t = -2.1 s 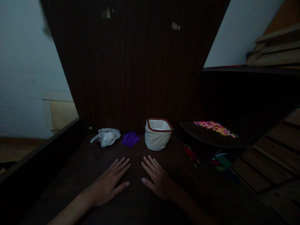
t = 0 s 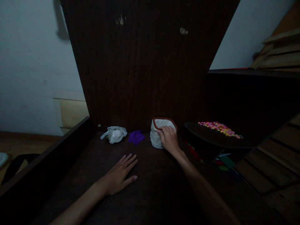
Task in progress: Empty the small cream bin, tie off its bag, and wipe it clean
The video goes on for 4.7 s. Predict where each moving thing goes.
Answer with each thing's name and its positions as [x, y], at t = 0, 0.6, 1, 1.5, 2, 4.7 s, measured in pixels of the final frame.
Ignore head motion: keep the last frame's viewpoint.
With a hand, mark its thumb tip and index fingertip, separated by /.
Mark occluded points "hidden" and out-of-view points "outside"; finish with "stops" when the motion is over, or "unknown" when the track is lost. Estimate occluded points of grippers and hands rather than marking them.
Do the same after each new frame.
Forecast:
small cream bin: [162, 134] [160, 139] [148, 156] [138, 172] [138, 174] [140, 172]
brown bin rim ring: [165, 124] [166, 128] [153, 141] [139, 161] [140, 163] [183, 174]
white bin liner bag with crumpled paper: [159, 133] [159, 137] [147, 154] [138, 169] [138, 171] [139, 166]
left hand: [136, 178]/[140, 161] [136, 176]/[139, 158] [135, 171]/[127, 143] [135, 188]/[129, 146] [137, 198]/[139, 163] [137, 194]/[139, 162]
right hand: [158, 130]/[158, 131] [164, 135]/[161, 138] [159, 153]/[156, 159] [150, 177]/[151, 186] [155, 195]/[156, 185] [190, 198]/[179, 161]

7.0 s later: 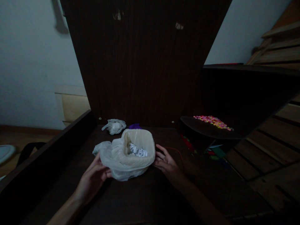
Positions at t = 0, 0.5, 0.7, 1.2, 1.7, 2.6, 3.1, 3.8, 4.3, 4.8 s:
white bin liner bag with crumpled paper: [127, 156] [124, 159] [124, 160] [126, 149] [141, 134] [138, 139] [138, 138] [139, 137] [140, 127] [146, 129]
left hand: [107, 163]/[110, 146] [120, 176]/[105, 156] [125, 176]/[107, 155] [137, 163]/[112, 134] [147, 122]/[132, 113] unknown
right hand: [155, 162]/[155, 145] [149, 171]/[152, 157] [145, 175]/[149, 153] [147, 170]/[158, 144] [148, 166]/[156, 143] [157, 144]/[152, 142] [156, 127]/[156, 130] [161, 129]/[162, 131] [148, 122]/[151, 108] [160, 110]/[153, 109]

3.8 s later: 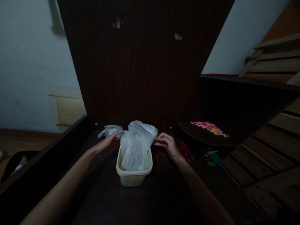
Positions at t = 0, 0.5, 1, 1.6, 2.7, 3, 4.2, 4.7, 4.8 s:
white bin liner bag with crumpled paper: [136, 146] [138, 137] [144, 138] [141, 137] [141, 147] [140, 148] [135, 153] stops
left hand: [124, 132]/[129, 136] [142, 122]/[144, 117] [148, 126]/[140, 121] [143, 133]/[146, 120] [153, 139]/[147, 119] [145, 137]/[147, 125] [153, 138]/[151, 139] [153, 138]/[152, 137] [154, 140]/[153, 135]
right hand: [159, 138]/[160, 139] [146, 131]/[149, 116] [159, 119]/[152, 118] [170, 120]/[170, 118] [152, 129]/[144, 118] [156, 128]/[147, 127] [163, 135]/[158, 136] [159, 135]/[163, 138] [160, 129]/[165, 137]

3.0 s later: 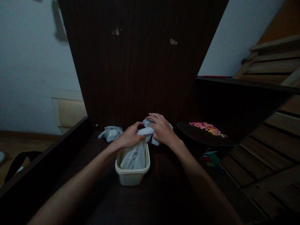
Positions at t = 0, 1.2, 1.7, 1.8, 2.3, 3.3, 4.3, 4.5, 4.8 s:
white bin liner bag with crumpled paper: [138, 148] [134, 152] [134, 154] [134, 154] [134, 154] [135, 154] [143, 156] [142, 161] [145, 159]
left hand: [143, 137]/[145, 125] [151, 138]/[149, 139] [151, 138]/[150, 137] [152, 140]/[151, 136] [153, 139]/[149, 143] [148, 147]/[149, 142] [136, 131]/[140, 132] [146, 137]/[138, 140] [152, 157]/[140, 141]
right hand: [154, 128]/[145, 127] [161, 135]/[157, 136] [157, 135]/[162, 138] [158, 129]/[163, 137] [168, 133]/[163, 134] [149, 137]/[150, 134] [143, 136]/[142, 138] [140, 139]/[139, 140] [139, 138]/[140, 137]

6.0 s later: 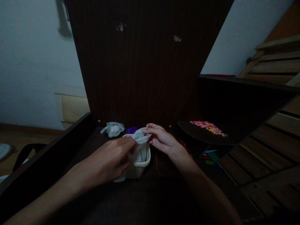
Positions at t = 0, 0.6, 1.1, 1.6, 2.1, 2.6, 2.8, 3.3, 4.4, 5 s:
white bin liner bag with crumpled paper: [140, 148] [136, 146] stops
left hand: [127, 157]/[131, 157] [122, 149]/[132, 145] [121, 155]/[124, 160] [121, 132]/[122, 134] [131, 129]/[136, 116] [139, 139]/[146, 128] [141, 139]/[145, 134] [143, 141]/[140, 144] [139, 124]/[137, 125] [137, 131]/[134, 123]
right hand: [142, 131]/[148, 128] [145, 133]/[147, 126] [141, 133]/[144, 126] [141, 138]/[143, 133] [139, 144]/[141, 133] [144, 138]/[145, 127] [145, 137]/[145, 126] [144, 136]/[143, 125] [139, 130]/[144, 125] [145, 130]/[143, 126]

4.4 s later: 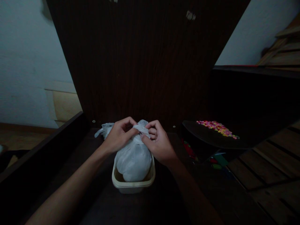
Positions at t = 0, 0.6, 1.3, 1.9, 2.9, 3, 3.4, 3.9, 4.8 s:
left hand: [140, 129]/[137, 130] [137, 139]/[133, 129] [136, 137]/[139, 132] [140, 135]/[142, 134] [140, 136]/[142, 138] [139, 136]/[141, 136] [139, 135]/[141, 132] [140, 138]/[141, 132] [143, 134]/[142, 132]
right hand: [140, 137]/[146, 130] [147, 136]/[144, 131] [148, 138]/[149, 129] [147, 141]/[146, 134] [146, 134]/[149, 127] [146, 135]/[150, 127] [143, 142]/[146, 132] [145, 138]/[148, 131] [143, 136]/[140, 135]

